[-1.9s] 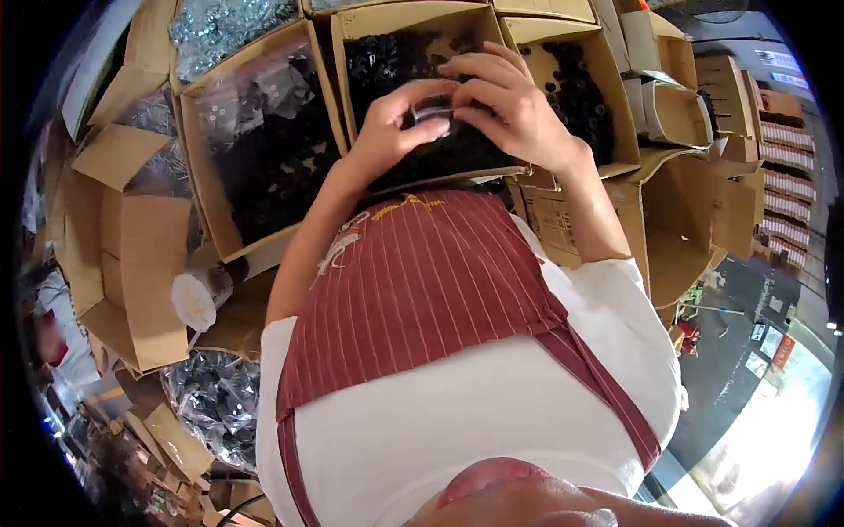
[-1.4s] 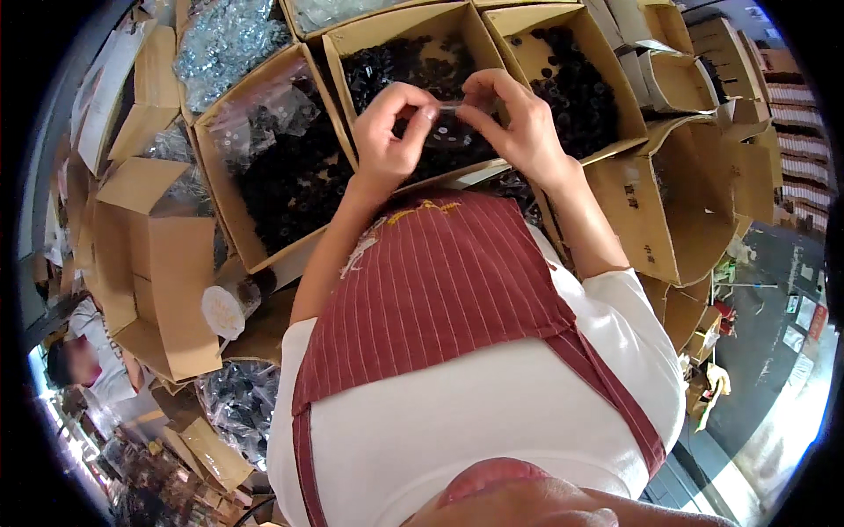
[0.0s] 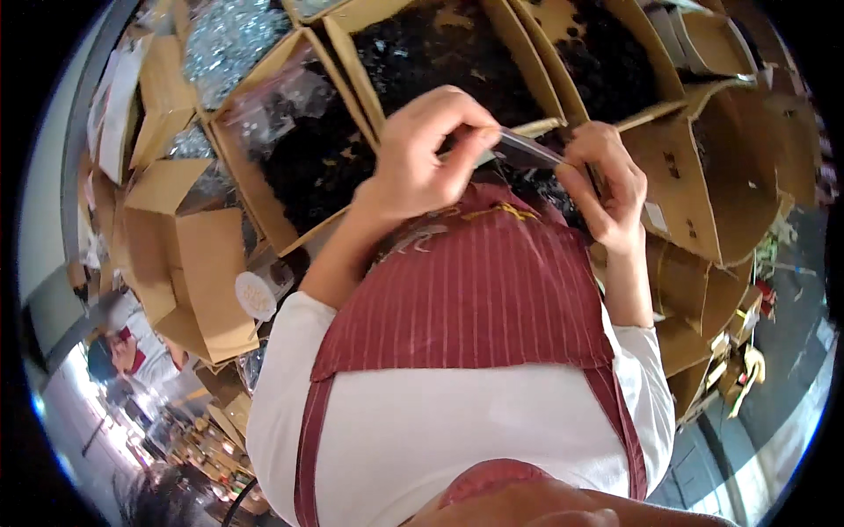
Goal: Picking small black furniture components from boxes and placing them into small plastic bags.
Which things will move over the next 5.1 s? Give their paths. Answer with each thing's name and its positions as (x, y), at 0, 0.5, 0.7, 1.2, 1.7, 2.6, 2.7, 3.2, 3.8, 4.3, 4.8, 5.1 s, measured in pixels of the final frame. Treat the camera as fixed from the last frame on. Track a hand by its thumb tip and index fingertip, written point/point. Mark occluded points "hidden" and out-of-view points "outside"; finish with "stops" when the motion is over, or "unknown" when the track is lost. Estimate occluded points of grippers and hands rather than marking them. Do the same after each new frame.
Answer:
small clear plastic bag: hidden hidden hidden (206, 134) (339, 108) (428, 66) (432, 65) (427, 66) (409, 69) (405, 81) (412, 83) (413, 85)
handful of small black plastic components: hidden hidden hidden hidden hidden hidden hidden hidden (481, 49) (481, 36) (456, 54) (444, 66)
left hand: (486, 125)/(483, 127) (243, 109)/(234, 94) (223, 125)/(212, 112) (193, 130)/(189, 123) (358, 106)/(343, 94) (452, 80)/(421, 59) (456, 78)/(432, 67) (449, 74)/(433, 67) (430, 69)/(422, 64) (426, 74)/(422, 65) (436, 79)/(425, 61) (449, 86)/(430, 58)
right hand: (573, 173)/(579, 164) (654, 170)/(658, 164) (657, 139)/(661, 127) (588, 47)/(583, 17) (395, 79)/(337, 83) (471, 69)/(425, 62) (460, 37)/(434, 25) (485, 103)/(467, 76) (489, 30)/(464, 39) (493, 6)/(457, 21) (462, 45)/(436, 42) (438, 62)/(419, 58)

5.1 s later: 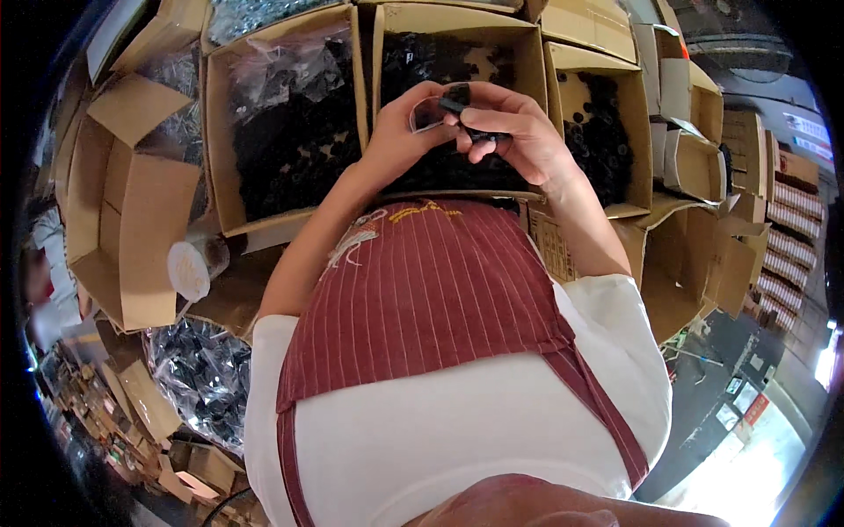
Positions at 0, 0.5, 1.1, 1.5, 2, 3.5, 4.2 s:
handful of small black plastic components: (471, 115) (483, 126) (461, 92) hidden hidden hidden hidden
left hand: (461, 132)/(454, 96) (459, 125)/(453, 98) (462, 140)/(461, 115) (460, 126)/(457, 101) (446, 109)/(445, 97) (455, 124)/(453, 105) (446, 118)/(443, 112)
right hand: (470, 110)/(450, 94) (472, 102)/(443, 87) (479, 98)/(443, 46) (474, 108)/(428, 53) (484, 89)/(482, 76) (444, 108)/(414, 91) (542, 151)/(538, 127)

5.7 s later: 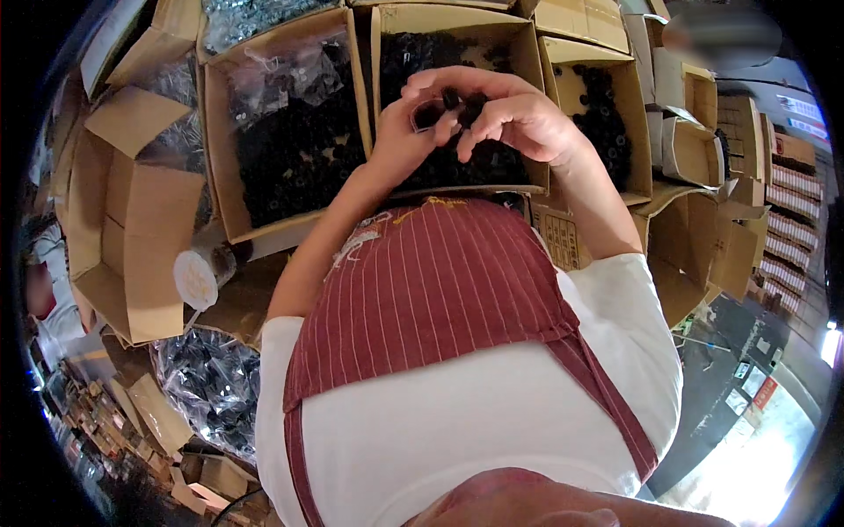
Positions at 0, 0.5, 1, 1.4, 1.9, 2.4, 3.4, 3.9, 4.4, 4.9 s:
small clear plastic bag: (427, 115) (441, 123) (444, 117) (433, 112) (438, 119) (445, 122) (472, 167) (495, 220) hidden hidden
left hand: (452, 118)/(449, 98) (465, 128)/(460, 104) (465, 129)/(464, 106) (460, 117)/(456, 108) (459, 123)/(457, 113) (463, 137)/(464, 113) (470, 150)/(474, 149) (443, 132)/(449, 132) (273, 41)/(265, 31) (439, 154)/(415, 140)
right hand: (486, 126)/(418, 85) (479, 123)/(418, 76) (479, 110)/(434, 68) (565, 99)/(575, 98) (554, 93)/(549, 80) (459, 134)/(422, 105) (491, 165)/(494, 150) (535, 244)/(542, 238) (568, 251)/(570, 241) (482, 174)/(447, 160)

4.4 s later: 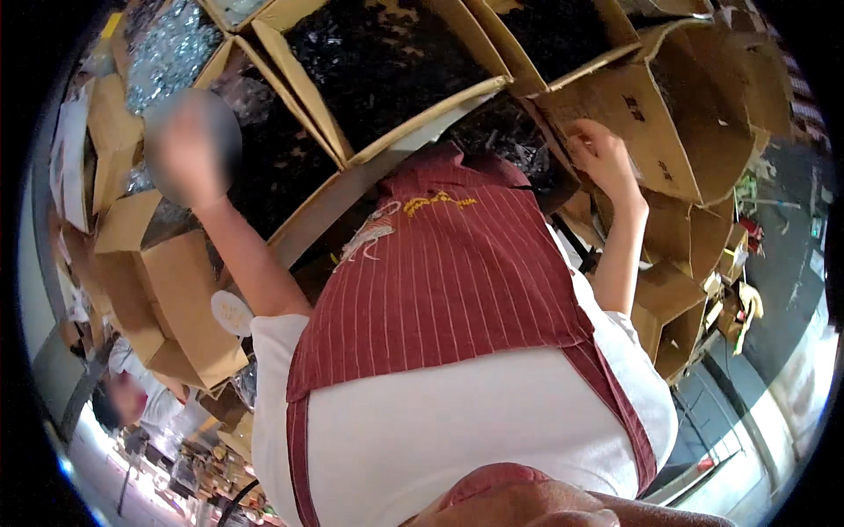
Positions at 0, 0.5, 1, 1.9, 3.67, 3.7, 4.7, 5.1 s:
small clear plastic bag: hidden (334, 124) (281, 136) (340, 76) (340, 83) (339, 84) (341, 79) (344, 75)
handful of small black plastic components: hidden hidden hidden (411, 24) (383, 31) (382, 31) (393, 18) (349, 31)
left hand: (196, 106)/(187, 103) (360, 108)/(323, 110) (306, 116)/(283, 114) (363, 64)/(349, 58) (360, 68)/(348, 56) (360, 67)/(348, 57) (357, 64)/(347, 57) (370, 63)/(356, 54)
right hand: (575, 138)/(573, 128) (393, 103)/(340, 112) (357, 60)/(336, 43) outside/(391, 13) (404, 30)/(343, 25) (403, 28)/(344, 24) (364, 32)/(358, 30) (323, 8)/(306, 34)

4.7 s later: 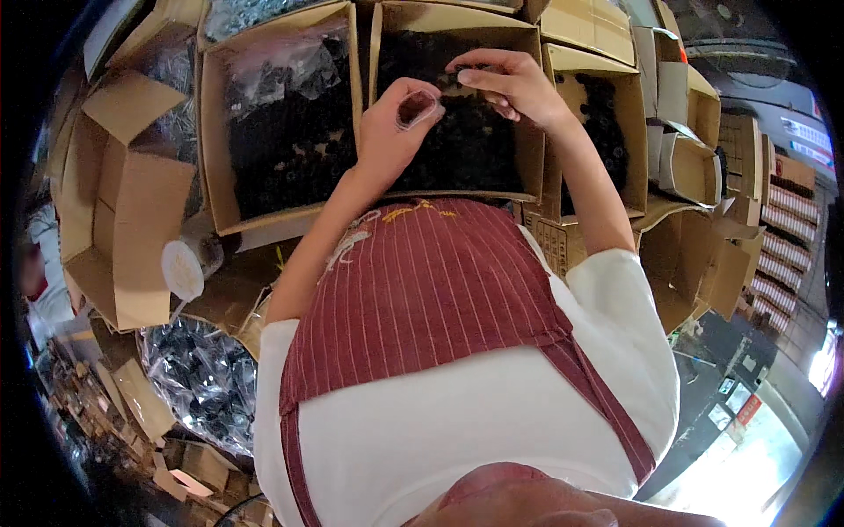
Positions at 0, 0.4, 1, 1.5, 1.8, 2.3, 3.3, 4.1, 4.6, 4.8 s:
handful of small black plastic components: (492, 87) (471, 84) (461, 87) (473, 108) (461, 95) hidden hidden hidden hidden hidden
handful of round black plastic components: hidden hidden hidden hidden hidden hidden hidden hidden (595, 107) (584, 91)
right hand: (463, 83)/(455, 74) (470, 48)/(434, 56) (455, 97)/(421, 71) (441, 79)/(421, 91) (426, 108)/(422, 82) (427, 112)/(420, 71) (586, 40)/(567, 33) (553, 128)/(550, 119) (607, 95)/(594, 99) (589, 79)/(577, 76)

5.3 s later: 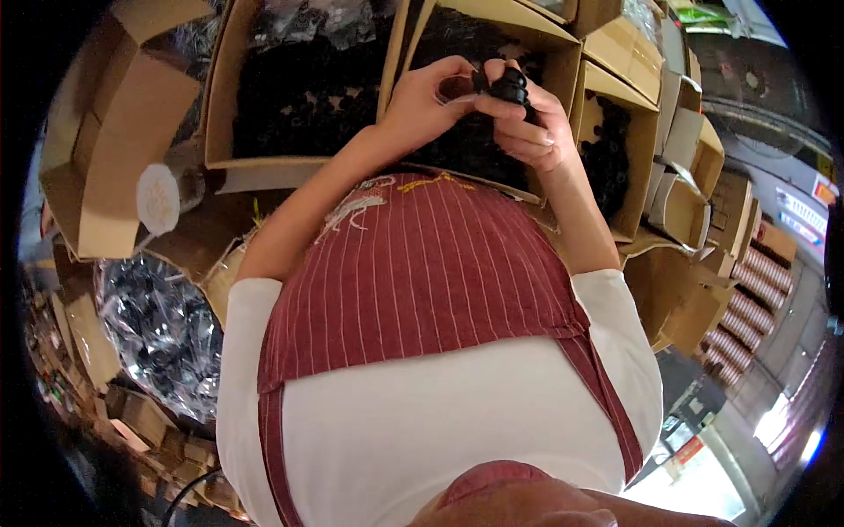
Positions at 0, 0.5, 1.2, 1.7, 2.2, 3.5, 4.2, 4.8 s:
small clear plastic bag: (456, 88) (458, 85) (459, 84) (459, 82) (451, 80) (462, 94) (491, 120) (503, 162)
handful of round black plastic components: (509, 90) (508, 74) (516, 80) (504, 97) (527, 79) hidden hidden hidden
left hand: (479, 98)/(475, 77) (481, 98)/(475, 77) (482, 93)/(475, 73) (478, 96)/(474, 62) (478, 90)/(473, 76) (487, 108)/(487, 92) (483, 105)/(493, 85) (503, 131)/(514, 133)
right hand: (522, 65)/(497, 70) (518, 51)/(488, 56) (491, 58)/(471, 52) (488, 69)/(459, 59) (540, 60)/(505, 56) (585, 103)/(592, 88) (522, 125)/(539, 119) (519, 156)/(534, 147)

